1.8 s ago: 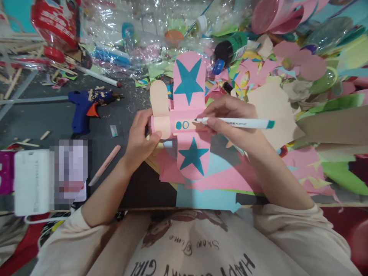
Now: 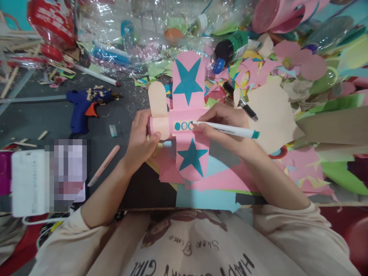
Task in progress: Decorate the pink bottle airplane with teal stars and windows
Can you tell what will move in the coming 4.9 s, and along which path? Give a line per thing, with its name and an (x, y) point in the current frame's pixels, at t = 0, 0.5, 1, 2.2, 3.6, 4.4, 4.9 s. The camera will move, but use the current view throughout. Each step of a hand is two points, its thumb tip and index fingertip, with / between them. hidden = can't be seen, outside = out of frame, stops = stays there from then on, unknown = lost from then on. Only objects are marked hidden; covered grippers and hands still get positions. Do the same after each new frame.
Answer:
white marker with teal end: (227, 129) (230, 131) (238, 124) (235, 124) (240, 120) stops
right hand: (195, 127)/(201, 131) (199, 130)/(207, 137) (203, 123)/(211, 128) (202, 122)/(208, 128) (207, 118)/(218, 125) (207, 121)/(220, 128) (210, 116)/(216, 123)

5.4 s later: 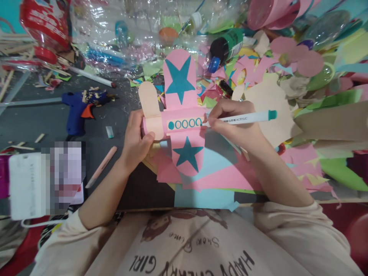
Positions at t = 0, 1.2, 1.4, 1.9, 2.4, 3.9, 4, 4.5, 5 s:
pink bottle airplane with teal stars: (183, 120) (190, 121) (190, 121) (190, 121) (190, 121) (190, 121) (190, 121) (190, 121) (186, 121)
white marker with teal end: (239, 119) (223, 125) (220, 125) (221, 128) (221, 125) (223, 124) (223, 125) (225, 124) (225, 122)
left hand: (152, 131)/(151, 115) (163, 137)/(161, 118) (164, 137)/(162, 118) (164, 137)/(162, 118) (164, 136)/(162, 117) (164, 137)/(163, 118) (164, 137)/(163, 118) (164, 137)/(162, 117) (152, 133)/(155, 116)
right hand: (206, 123)/(217, 129) (195, 124)/(203, 130) (196, 124)/(203, 130) (193, 127)/(204, 134) (194, 124)/(202, 129) (195, 123)/(205, 131) (196, 124)/(206, 133) (197, 123)/(205, 131) (200, 118)/(207, 125)

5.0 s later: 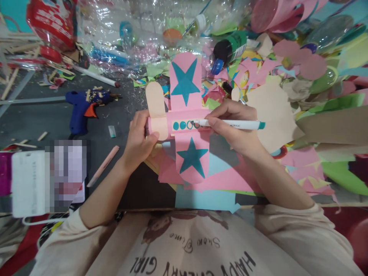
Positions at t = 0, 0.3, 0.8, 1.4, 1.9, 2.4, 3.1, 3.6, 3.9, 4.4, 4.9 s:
white marker with teal end: (228, 123) (225, 125) (223, 129) (224, 126) (226, 125) (228, 125) (228, 125) (228, 126) (238, 117) (233, 120) (237, 117)
right hand: (204, 119)/(210, 126) (201, 121)/(207, 128) (198, 127)/(204, 133) (198, 124)/(207, 129) (200, 120)/(208, 129) (201, 121)/(210, 130) (201, 122)/(209, 130) (201, 122)/(212, 132) (213, 116)/(221, 121) (207, 118)/(216, 125) (210, 115)/(218, 123)

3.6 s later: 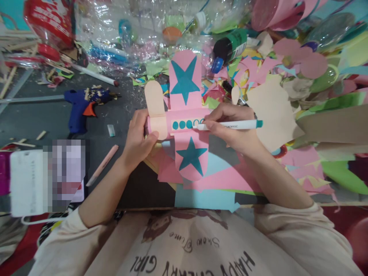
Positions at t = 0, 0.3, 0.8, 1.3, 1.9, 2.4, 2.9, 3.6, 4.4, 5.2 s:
pink bottle airplane with teal stars: (187, 121) (187, 120) (187, 121) (187, 121) (187, 121) (187, 120) (187, 120) (187, 120) (180, 122) (180, 122)
white marker with teal end: (227, 125) (238, 116) (233, 119) (237, 116) (234, 119) (235, 117) (236, 116) (238, 117) (234, 125) (232, 128)
right hand: (200, 121)/(212, 131) (213, 115)/(220, 120) (206, 117)/(216, 124) (210, 113)/(218, 122) (207, 120)/(217, 127) (208, 116)/(219, 123) (214, 116)/(221, 122) (210, 116)/(219, 123) (199, 126)/(206, 129) (198, 128)/(212, 134)

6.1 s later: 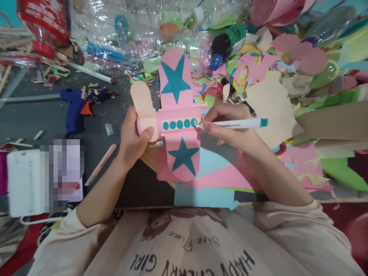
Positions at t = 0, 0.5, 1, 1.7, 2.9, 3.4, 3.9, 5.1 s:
pink bottle airplane with teal stars: (178, 120) (179, 120) (179, 120) (179, 120) (188, 118) (200, 121) (203, 124) (203, 123)
white marker with teal end: (231, 123) (232, 120) (233, 123) (234, 123) (234, 110) (270, 100) (210, 133) (212, 130)
left hand: (150, 128)/(149, 114) (150, 127)/(149, 115) (151, 128)/(149, 114) (151, 128)/(148, 115) (162, 129)/(156, 115) (174, 139)/(167, 116) (178, 146)/(170, 118) (179, 146)/(170, 118)
right hand: (196, 125)/(213, 132) (197, 118)/(210, 124) (198, 122)/(213, 129) (201, 122)/(214, 130) (214, 124)/(212, 106) (237, 107)/(235, 97) (183, 131)/(196, 136) (187, 126)/(200, 135)

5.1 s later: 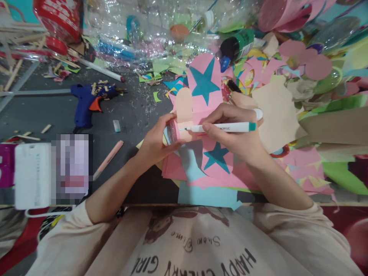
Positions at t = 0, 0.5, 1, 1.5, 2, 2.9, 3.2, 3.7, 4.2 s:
white marker with teal end: (221, 128) (228, 124) (234, 121) (226, 135) (223, 136) (210, 151) (208, 153) (215, 137) (212, 132)
right hand: (197, 124)/(209, 134) (205, 119)/(215, 132) (209, 115)/(218, 127) (201, 131)/(205, 135) (198, 130)/(203, 135) (194, 141)/(193, 149) (190, 143)/(189, 150) (195, 135)/(196, 134) (191, 133)/(191, 130)

